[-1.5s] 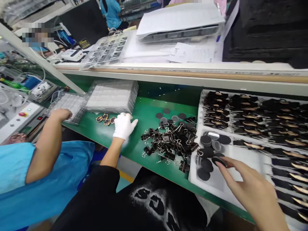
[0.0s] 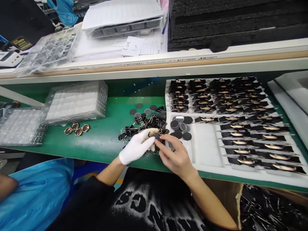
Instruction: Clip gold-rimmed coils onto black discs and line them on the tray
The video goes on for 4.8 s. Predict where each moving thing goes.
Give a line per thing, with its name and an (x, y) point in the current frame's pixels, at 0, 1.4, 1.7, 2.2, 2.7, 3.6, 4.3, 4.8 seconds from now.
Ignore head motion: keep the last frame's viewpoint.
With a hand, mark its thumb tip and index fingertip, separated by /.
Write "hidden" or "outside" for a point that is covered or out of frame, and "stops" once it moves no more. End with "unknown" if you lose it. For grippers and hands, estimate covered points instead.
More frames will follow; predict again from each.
gold-rimmed coil: (154, 135) (158, 143) (167, 158) (184, 136) (181, 137) (181, 137) (171, 151) (178, 147)
black disc: (155, 137) (160, 142) (166, 159) (182, 136) (178, 137) (180, 137) (170, 152) (178, 148)
black binder clip: hidden (154, 137) (158, 147) (170, 140) (169, 140) (177, 144) (168, 159) (179, 156)
left hand: (154, 136)/(158, 130) (153, 138)/(144, 140) (157, 154)/(146, 147) (165, 143)/(157, 149) (164, 144)/(157, 153) (143, 114)/(134, 119) (158, 145)/(149, 142) (157, 135)/(154, 140)
right hand: (163, 147)/(155, 141) (160, 147)/(158, 144) (166, 158)/(162, 157) (185, 135)/(182, 136) (180, 136)/(176, 136) (185, 134)/(180, 133) (169, 151)/(165, 147) (177, 148)/(173, 145)

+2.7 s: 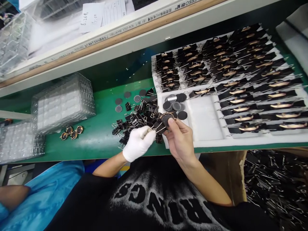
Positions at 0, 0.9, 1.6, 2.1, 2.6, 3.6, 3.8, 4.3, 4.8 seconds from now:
gold-rimmed coil: (168, 119) (170, 119) (160, 136) (168, 130) (177, 134) (206, 97) (205, 98) (203, 100) (203, 100)
black disc: (167, 120) (170, 119) (160, 138) (168, 132) (177, 136) hidden hidden hidden hidden
black binder clip: (160, 125) (168, 127) (159, 145) (171, 140) (186, 137) (216, 96) (213, 97) (211, 99) (211, 99)
black binder clip: hidden hidden (150, 127) (154, 127) (165, 132) hidden hidden (195, 101) (195, 101)
left hand: (155, 130)/(150, 140) (131, 103)/(123, 110) (148, 133)/(137, 132) (144, 123)/(144, 128) (158, 125)/(154, 131) (203, 102)/(194, 98) (200, 102)/(192, 98) (196, 104)/(188, 97) (86, 124)/(86, 122)
right hand: (169, 119)/(166, 119) (174, 114)/(170, 115) (158, 137)/(154, 134) (167, 132)/(163, 129) (170, 136)/(168, 138) (207, 130)/(205, 124) (197, 129)/(194, 123) (187, 127)/(185, 121) (178, 124)/(173, 114)

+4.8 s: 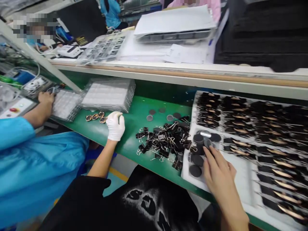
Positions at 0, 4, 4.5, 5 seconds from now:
left hand: (121, 116)/(121, 114) (148, 127)/(147, 121) (148, 125)/(147, 122) (154, 119)/(160, 121)
right hand: (206, 159)/(203, 148) outside outside (148, 110)/(143, 106)

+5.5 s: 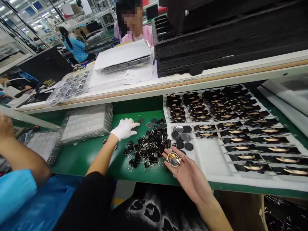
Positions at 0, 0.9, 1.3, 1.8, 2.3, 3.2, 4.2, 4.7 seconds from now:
gold-rimmed coil: (174, 159) (170, 155) (174, 155) (177, 155) (173, 158) (176, 166) (177, 156) (185, 149)
black disc: hidden (128, 129) (133, 130) (175, 155) (173, 160) (176, 164) (176, 157) (185, 149)
black binder clip: hidden hidden hidden hidden hidden hidden (168, 149) (175, 150)
left hand: (137, 131)/(139, 125) (131, 131)/(128, 126) (135, 133)/(130, 129) (172, 155)/(164, 155) (176, 163)/(165, 161) (142, 137)/(134, 138) (167, 154)/(153, 152) (167, 153)/(156, 155)
right hand: (183, 152)/(172, 146) (177, 149)/(169, 145) (180, 152)/(172, 147) (183, 152)/(175, 146) (176, 159)/(173, 149) (176, 164)/(173, 161) (175, 157)/(174, 153) (183, 149)/(182, 145)

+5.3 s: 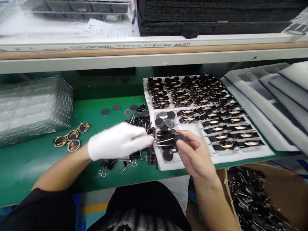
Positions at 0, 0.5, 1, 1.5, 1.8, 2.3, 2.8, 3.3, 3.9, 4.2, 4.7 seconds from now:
gold-rimmed coil: (179, 139) (177, 135) (171, 142) (133, 160) (142, 148) (146, 139) (146, 139) (145, 143) (146, 145) (149, 144) (151, 144)
black disc: (179, 140) (177, 135) (171, 142) (133, 161) (142, 150) (146, 141) (146, 140) (145, 145) (146, 146) (149, 145) (150, 146)
black binder clip: (167, 141) (170, 144) (164, 151) (125, 168) (134, 160) (139, 151) (138, 148) (138, 153) (137, 153) (143, 153) (138, 153)
black binder clip: hidden hidden hidden hidden (132, 142) (136, 133) (138, 128) (139, 132) (139, 131) (140, 129) (152, 133)
left hand: (150, 136)/(136, 146) (121, 124)/(107, 127) (113, 131)/(105, 131) (122, 147)/(113, 148) (128, 139)/(120, 140) (129, 139)/(112, 135) (129, 134)/(112, 131) (127, 139)/(113, 135) (131, 137)/(117, 134) (130, 130)/(119, 132) (147, 132)/(149, 125)
right hand: (178, 139)/(175, 134) (178, 134)/(172, 135) (169, 141)/(164, 142) (126, 164)/(123, 163) (137, 148)/(135, 147) (143, 139)/(138, 138) (143, 138)/(137, 138) (141, 144)/(135, 143) (140, 145)/(135, 145) (145, 144)/(142, 139) (141, 145)/(142, 137)

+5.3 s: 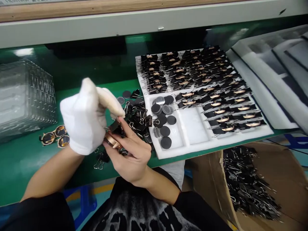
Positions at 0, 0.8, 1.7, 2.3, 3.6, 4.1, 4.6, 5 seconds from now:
gold-rimmed coil: (113, 141) (122, 132) (195, 120) (195, 109) (192, 113) stops
black disc: (111, 142) hidden (206, 124) hidden hidden hidden hidden hidden
black binder clip: (123, 150) hidden (221, 124) (214, 111) (202, 111) stops
black binder clip: (114, 127) (109, 127) (191, 122) (191, 110) (184, 115) stops
gold-rimmed coil: (61, 144) (61, 144) (61, 144) (61, 144) (61, 144) (61, 144) (72, 143) (163, 155)
left hand: (80, 60)/(118, 114) (104, 77)/(115, 112) (200, 121)/(198, 117) (205, 115)/(187, 112) (127, 114)/(120, 108) (75, 146)/(54, 144) (77, 145)/(59, 141) (160, 163)/(154, 146)
right hand: (105, 141)/(104, 133) (116, 134)/(116, 118) (224, 122)/(204, 115) (228, 134)/(251, 126) (186, 131)/(185, 124) unknown

